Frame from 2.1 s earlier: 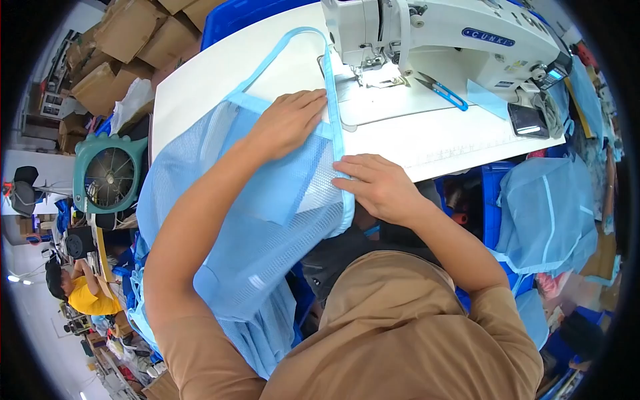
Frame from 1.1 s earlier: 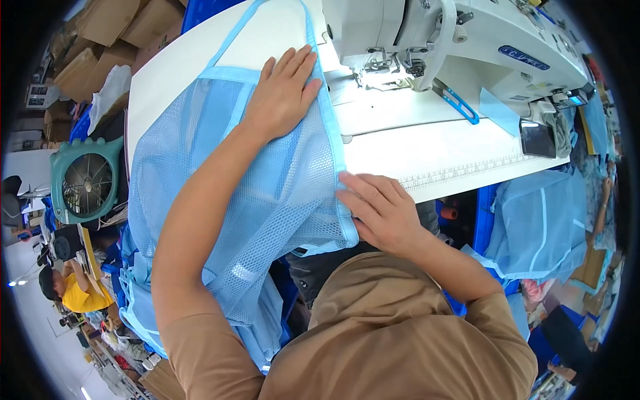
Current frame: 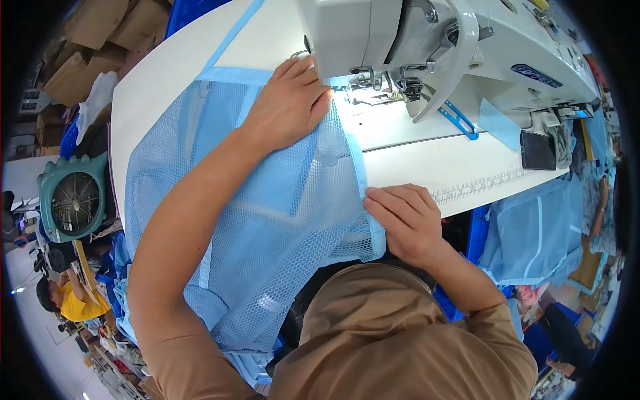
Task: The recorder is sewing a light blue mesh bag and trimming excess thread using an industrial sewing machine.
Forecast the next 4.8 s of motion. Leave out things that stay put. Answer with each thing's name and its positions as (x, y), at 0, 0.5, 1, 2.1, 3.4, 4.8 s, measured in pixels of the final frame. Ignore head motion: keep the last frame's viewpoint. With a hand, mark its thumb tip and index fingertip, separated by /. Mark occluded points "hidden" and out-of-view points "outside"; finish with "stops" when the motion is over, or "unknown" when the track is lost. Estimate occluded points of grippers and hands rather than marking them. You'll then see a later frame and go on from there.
light blue mesh bag: (262, 190) (273, 202) (272, 184) (271, 177) (266, 183) (246, 193)
left hand: (328, 98)/(323, 93) (334, 101)/(330, 96) (328, 89)/(324, 80) (328, 81)/(330, 72) (326, 78)/(330, 65) (349, 183)/(352, 162)
right hand: (388, 218)/(373, 202) (386, 227)/(371, 212) (386, 218)/(371, 200) (385, 214)/(369, 192) (387, 215)/(370, 195) (381, 248)/(378, 239)

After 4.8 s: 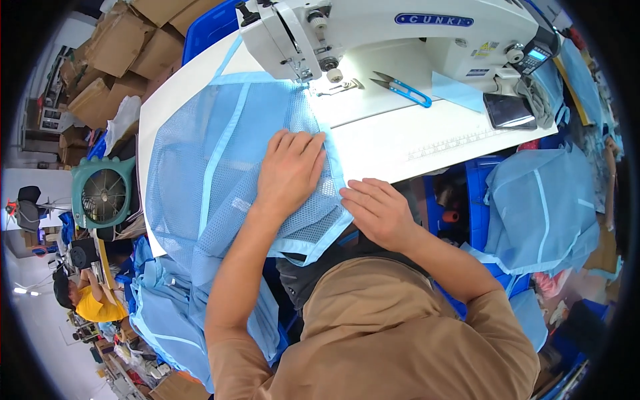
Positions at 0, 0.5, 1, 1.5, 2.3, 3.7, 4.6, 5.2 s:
light blue mesh bag: (238, 165) (239, 159) (237, 153) (233, 144) (227, 136) (226, 142) (227, 138) (221, 129)
left hand: (320, 157)/(321, 140) (323, 161)/(324, 138) (322, 154)/(323, 130) (315, 140)/(317, 117) (305, 126)/(310, 111) (311, 137)/(312, 126) (323, 137)/(321, 121) (315, 121)/(313, 108)
right hand: (354, 213)/(348, 202) (357, 218)/(346, 203) (355, 210)/(345, 194) (350, 200)/(340, 179) (345, 177)/(335, 156) (341, 166)/(335, 149) (341, 173)/(336, 160) (334, 157)/(329, 143)

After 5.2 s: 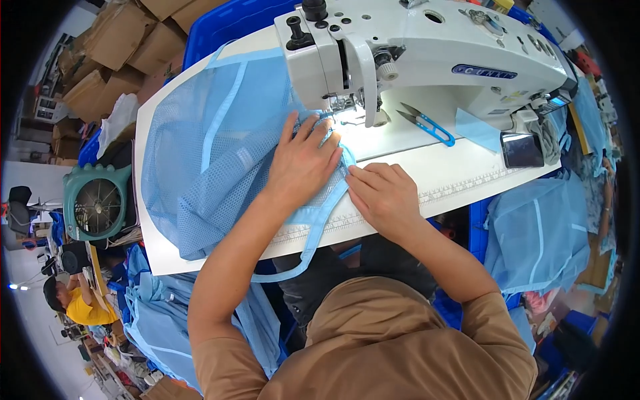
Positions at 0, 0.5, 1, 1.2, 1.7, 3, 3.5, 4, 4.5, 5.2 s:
light blue mesh bag: (235, 152) (240, 155) (238, 154) (238, 153) (236, 148) (233, 138) (230, 136) (228, 133) (226, 131) (194, 166)
left hand: (337, 151)/(336, 136) (340, 153)/(339, 136) (336, 158)/(338, 142) (338, 157)/(339, 141) (337, 151)/(337, 136) (333, 148)/(336, 137) (331, 144)/(331, 133) (329, 135)/(327, 119) (326, 130)/(325, 119) (248, 243)/(241, 220)
right hand: (355, 191)/(352, 178) (353, 199)/(354, 187) (355, 200)/(352, 184) (357, 198)/(354, 183) (355, 192)/(352, 178) (349, 176)/(347, 164) (347, 172)/(345, 161) (347, 166)/(346, 156) (347, 161)/(349, 157) (296, 155)/(277, 145)

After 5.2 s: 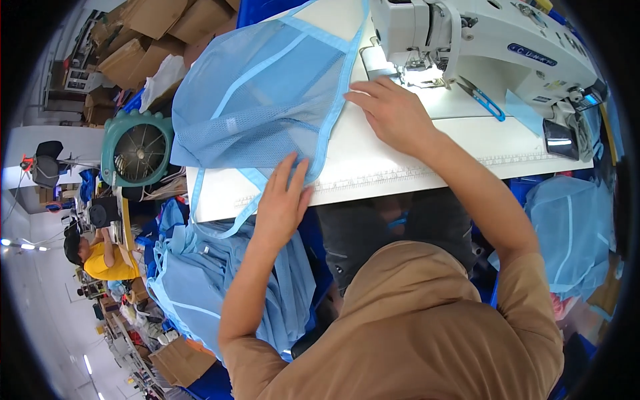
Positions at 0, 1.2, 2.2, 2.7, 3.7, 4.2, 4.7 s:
light blue mesh bag: (265, 105) (190, 131) (201, 129) (203, 129) (280, 120) stops
left hand: (308, 189)/(305, 164) (157, 168)/(167, 181) (193, 168)/(204, 157) (234, 151)/(239, 147) (333, 126)/(340, 122) (345, 132)/(348, 124) (352, 136)/(354, 124)
right hand: (368, 107)/(351, 95) (232, 101)/(266, 87) (268, 66)/(287, 72) (259, 71)/(246, 70) (375, 107)/(375, 119) (388, 111)/(391, 123) (436, 99)/(436, 96)

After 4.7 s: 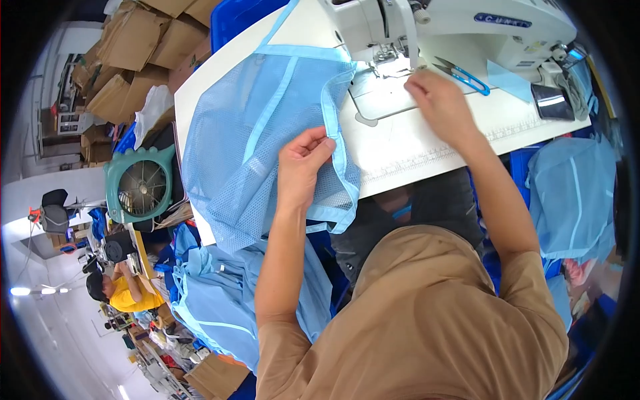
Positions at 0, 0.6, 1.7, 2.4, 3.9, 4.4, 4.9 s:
light blue mesh bag: (265, 142) (252, 151) (243, 148) (251, 162) (244, 204) (225, 236) (223, 238)
blue thread snips: (463, 76) (440, 95) (319, 147) (307, 146) (328, 160) (245, 151) (253, 140)
left hand: (332, 142)/(334, 129) (315, 148)/(320, 136) (299, 153)/(302, 139) (286, 103)/(282, 124) (291, 189)/(293, 173) (236, 233)/(246, 222) (245, 236)/(250, 223)
right hand: (410, 87)/(410, 84) (442, 87)/(437, 89) (316, 150)/(320, 147) (296, 160)/(293, 142) (313, 166)/(306, 154) (249, 164)/(257, 158) (258, 154)/(268, 148)

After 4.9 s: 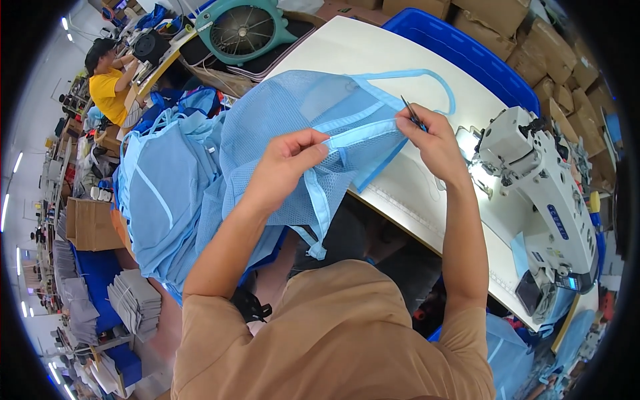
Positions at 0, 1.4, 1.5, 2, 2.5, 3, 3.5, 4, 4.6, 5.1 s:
light blue mesh bag: (300, 130) (326, 133) (325, 130) (315, 127) (318, 123) (318, 120) (319, 121) (319, 121) (320, 121) (332, 131)
blue thread snips: (414, 116) (441, 145) (448, 151) (405, 170) (385, 172) (383, 168) (383, 168) (383, 168) (384, 168) (412, 187)
left hand: (326, 149)/(333, 147) (358, 154)/(365, 150) (359, 153)/(366, 148) (357, 153)/(364, 149) (359, 154)/(360, 152) (359, 154)/(360, 152) (361, 154)/(361, 154) (361, 155)/(361, 153) (361, 154)/(362, 153) (330, 129)/(327, 124)
right hand: (397, 123)/(400, 127) (423, 140)/(422, 138) (433, 147)/(430, 143) (394, 172)/(405, 164) (378, 178)/(389, 172) (376, 174)/(387, 168) (375, 175)/(389, 168) (375, 175)/(388, 169) (375, 173)/(387, 169) (402, 191)/(414, 183)

